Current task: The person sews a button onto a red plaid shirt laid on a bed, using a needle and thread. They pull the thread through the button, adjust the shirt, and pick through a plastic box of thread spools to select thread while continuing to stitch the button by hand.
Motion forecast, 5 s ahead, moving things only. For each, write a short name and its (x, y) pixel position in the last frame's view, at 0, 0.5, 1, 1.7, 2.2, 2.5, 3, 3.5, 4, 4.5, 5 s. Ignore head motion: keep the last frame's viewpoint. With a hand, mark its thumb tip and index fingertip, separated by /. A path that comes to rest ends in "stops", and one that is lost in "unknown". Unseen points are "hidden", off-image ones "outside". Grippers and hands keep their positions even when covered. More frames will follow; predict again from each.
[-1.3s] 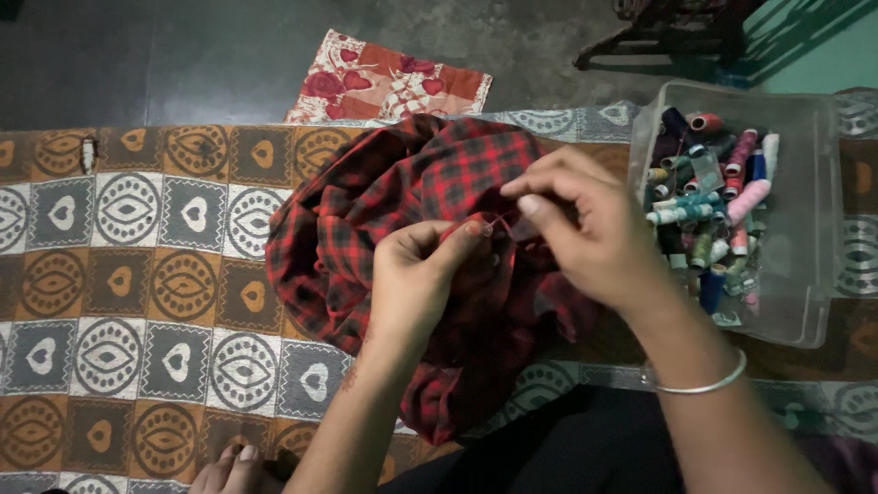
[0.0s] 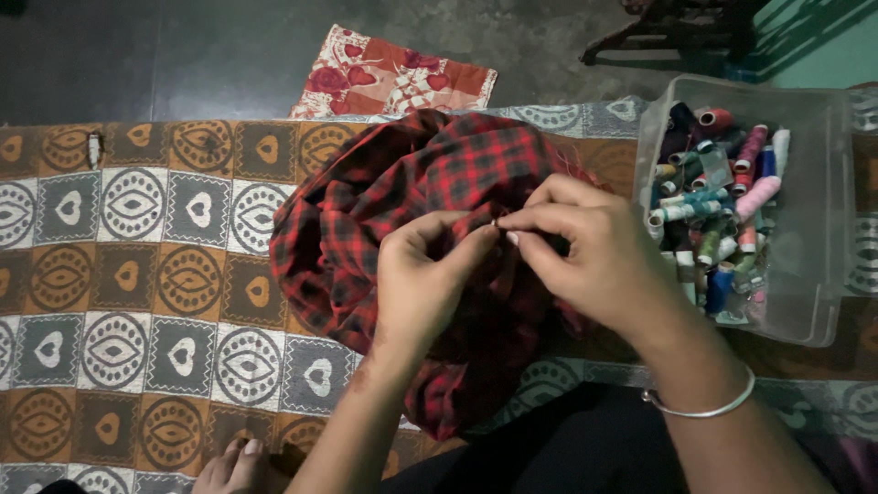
sewing needle with thread: (499, 224) (504, 227) (508, 237) (537, 222) (596, 191) (546, 192) (534, 207) (523, 200) (576, 165) (589, 164) (550, 187)
left hand: (491, 229)/(487, 224) (491, 235)/(492, 217) (486, 233)/(484, 216) (507, 247)/(516, 230) (492, 231)/(500, 216) (493, 237)/(500, 222) (498, 241)/(502, 224) (496, 241)/(501, 226) stops
right hand: (518, 237)/(502, 219) (514, 236)/(512, 213) (510, 259)/(501, 205) (555, 193)/(545, 200) (614, 160)/(626, 119) (546, 207)/(534, 181) (547, 213)/(542, 209) (531, 240)/(514, 223) (583, 180)/(581, 163) (597, 166)/(593, 156) (558, 207)/(553, 198)

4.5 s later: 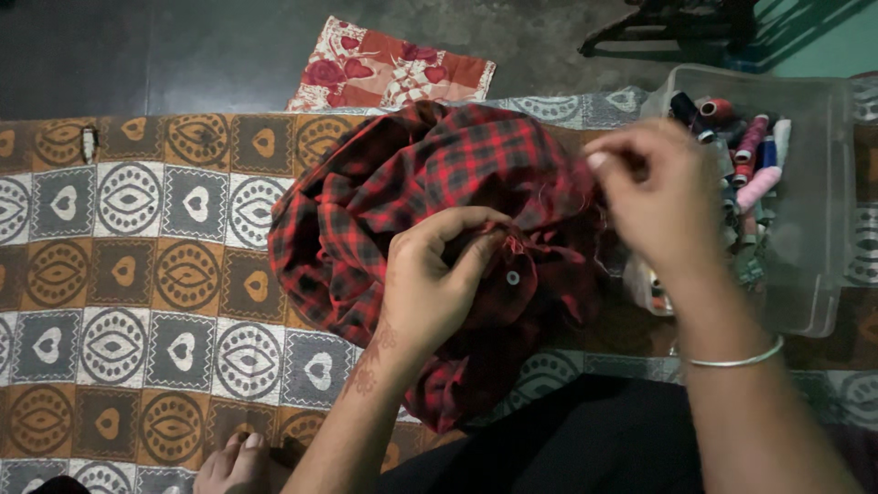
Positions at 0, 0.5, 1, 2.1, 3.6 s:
sewing needle with thread: (587, 154) (548, 178) (569, 162) (586, 147) (515, 226)
left hand: (495, 234)/(502, 219) (491, 236)/(500, 222) (488, 235)/(498, 221) (492, 235)/(496, 221) (494, 234)/(484, 197)
right hand: (595, 156)/(591, 146) (556, 198)/(551, 188) (581, 180)/(572, 157) (600, 153)/(579, 137) (532, 226)/(516, 220)

